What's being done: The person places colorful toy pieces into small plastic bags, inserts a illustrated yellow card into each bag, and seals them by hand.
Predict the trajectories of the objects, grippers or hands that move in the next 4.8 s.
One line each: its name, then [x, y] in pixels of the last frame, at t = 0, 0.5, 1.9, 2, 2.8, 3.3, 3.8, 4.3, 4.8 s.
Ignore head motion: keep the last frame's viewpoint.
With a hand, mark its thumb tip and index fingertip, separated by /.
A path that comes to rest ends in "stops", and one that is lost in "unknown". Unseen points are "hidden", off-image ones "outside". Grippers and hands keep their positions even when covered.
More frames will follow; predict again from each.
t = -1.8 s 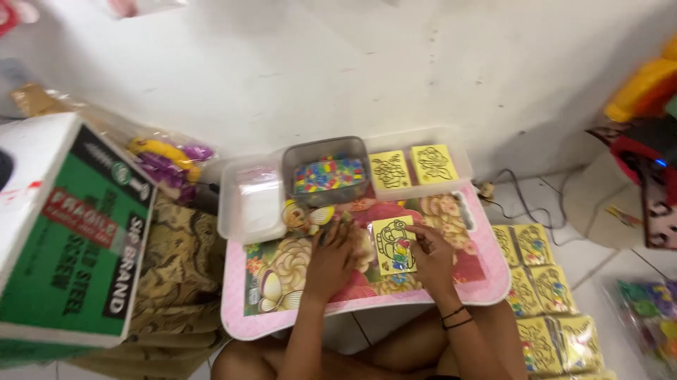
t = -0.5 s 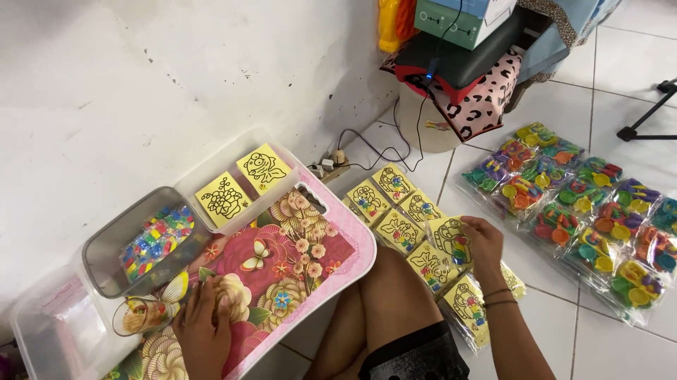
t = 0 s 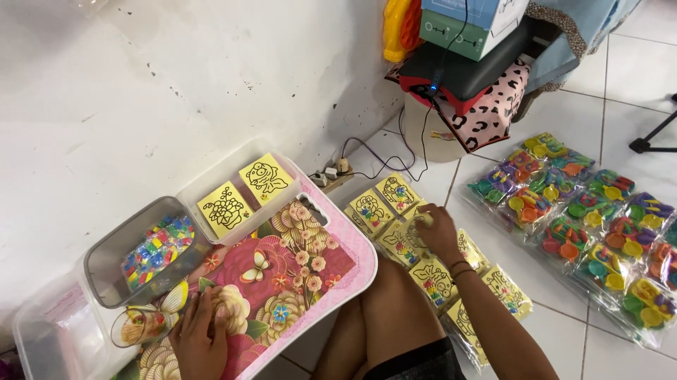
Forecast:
bagged yellow car card with colorful pieces: [425, 224] [396, 190] [395, 184] [395, 183] [392, 192] stops
left hand: [223, 317]/[211, 292] [222, 317]/[211, 295] [221, 320]/[211, 296] [221, 319]/[211, 296] [221, 314]/[211, 295] [224, 314]/[214, 291] [219, 322]/[206, 297] [197, 338]/[187, 314] [202, 333]/[188, 309]
right hand: [419, 224]/[421, 212] [372, 197]/[376, 183] [384, 190]/[390, 175] [393, 190]/[400, 168] [370, 203]/[375, 176] [363, 220]/[363, 196] [351, 210]/[341, 202] [242, 319]/[210, 282] [218, 298]/[219, 291]

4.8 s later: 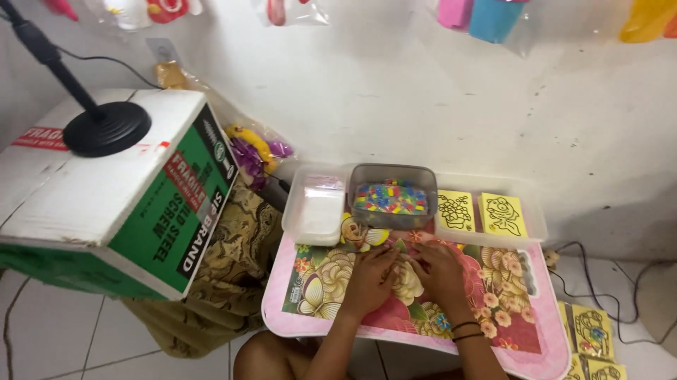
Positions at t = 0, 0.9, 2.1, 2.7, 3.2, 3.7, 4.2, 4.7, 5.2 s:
clear plastic bag: hidden hidden [332, 203] [398, 173] [443, 255] [446, 253] [436, 250] stops
left hand: [395, 273]/[400, 251] [337, 211]/[327, 209] [336, 208]/[327, 211] [396, 204]/[393, 199] [435, 279]/[435, 273] [421, 267]/[429, 235] [414, 252]/[403, 227] [409, 249]/[405, 233] [408, 248]/[406, 232]
right hand: [410, 261]/[413, 257] [441, 251]/[439, 246] [446, 249]/[440, 255] [457, 246]/[449, 242] [448, 250]/[447, 240] [468, 251]/[480, 235] [474, 246]/[478, 238] [485, 244]/[481, 250] [484, 246]/[466, 254]

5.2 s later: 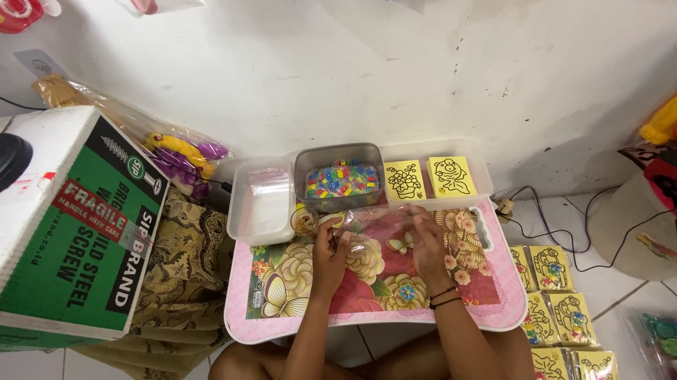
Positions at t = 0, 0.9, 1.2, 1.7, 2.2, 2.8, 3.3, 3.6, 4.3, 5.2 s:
left hand: [348, 234]/[343, 218] [351, 236]/[353, 241] [339, 231]/[353, 242] [333, 231]/[352, 249] [353, 239]/[356, 237] [346, 235]/[355, 241] [348, 237]/[354, 240] [348, 234]/[353, 237] [350, 237]/[355, 235] [345, 237]/[350, 238]
right hand: [417, 216]/[402, 228] [406, 229]/[385, 232] [412, 228]/[387, 231] [414, 228]/[387, 231] [412, 222]/[389, 226] [434, 216]/[412, 213] [454, 164]/[453, 155] [433, 182]/[443, 157] [454, 176]/[452, 156] [460, 168]/[460, 160]

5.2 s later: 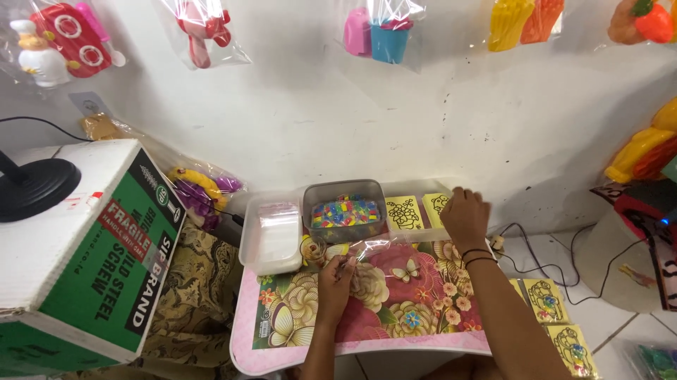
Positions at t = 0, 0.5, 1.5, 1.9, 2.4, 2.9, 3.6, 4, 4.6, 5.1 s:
clear plastic bag: [381, 254] [382, 250] [388, 251] [388, 251] [389, 251] [390, 253] [390, 254] [389, 257] [391, 259] [391, 264]
yellow fish card: [445, 207] [454, 225] [448, 235] [432, 242] [428, 244] [427, 246] [426, 250] [421, 250] [415, 254] [405, 260]
right hand: [456, 201]/[455, 194] [476, 229]/[471, 222] [454, 250]/[473, 234] [448, 252]/[455, 237] [451, 251]/[454, 237] [450, 252]/[451, 236] [453, 253]/[453, 238] [447, 252]/[447, 238] [432, 254]/[437, 242] [414, 263]/[425, 250]

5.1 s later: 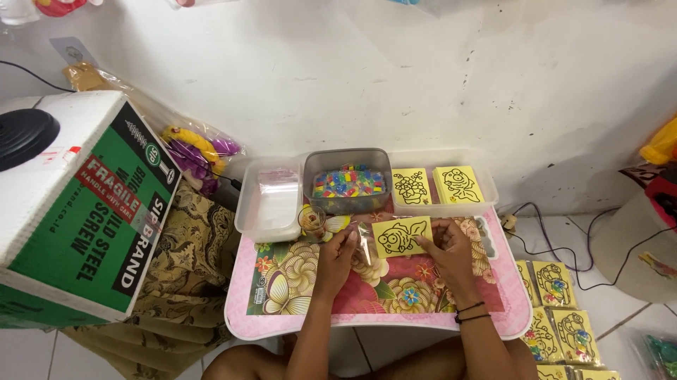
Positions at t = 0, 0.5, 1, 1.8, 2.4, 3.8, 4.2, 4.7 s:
clear plastic bag: [389, 239] [388, 241] [385, 240] [384, 245] [380, 246] [368, 240] stops
yellow fish card: [403, 236] [391, 241] [385, 239] [379, 245] [372, 246] [362, 240] stops
left hand: [354, 234]/[364, 239] [354, 233]/[364, 240] [361, 240]/[361, 235] [359, 239]/[357, 230] [353, 238]/[359, 231] [344, 231]/[350, 225] [342, 228]/[352, 227] [339, 226]/[351, 227]
right hand: [414, 238]/[427, 225] [411, 241]/[427, 217] [412, 241]/[428, 213] [410, 248]/[418, 217] [408, 255]/[411, 218] [381, 180]/[366, 178] [359, 186]/[359, 194] [355, 188]/[358, 197]

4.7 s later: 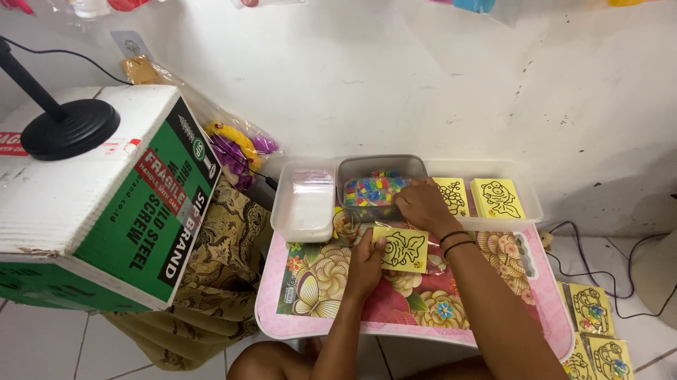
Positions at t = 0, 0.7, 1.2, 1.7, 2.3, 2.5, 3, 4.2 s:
small packet of colorful pieces: hidden hidden hidden [378, 194] [467, 231] [482, 244] [451, 258] [416, 259]
left hand: [380, 237]/[390, 238] [379, 238]/[389, 238] [379, 240]/[388, 239] [384, 242]/[391, 241] [379, 241]/[385, 238] [378, 241]/[382, 233] [383, 243]/[390, 234] [393, 248]/[395, 236]
right hand: [396, 198]/[397, 207] [386, 208]/[386, 206] [386, 210]/[393, 205] [391, 209]/[391, 206] [480, 234]/[480, 227] [493, 243]/[493, 237] [464, 257]/[462, 248] [433, 257]/[438, 254]

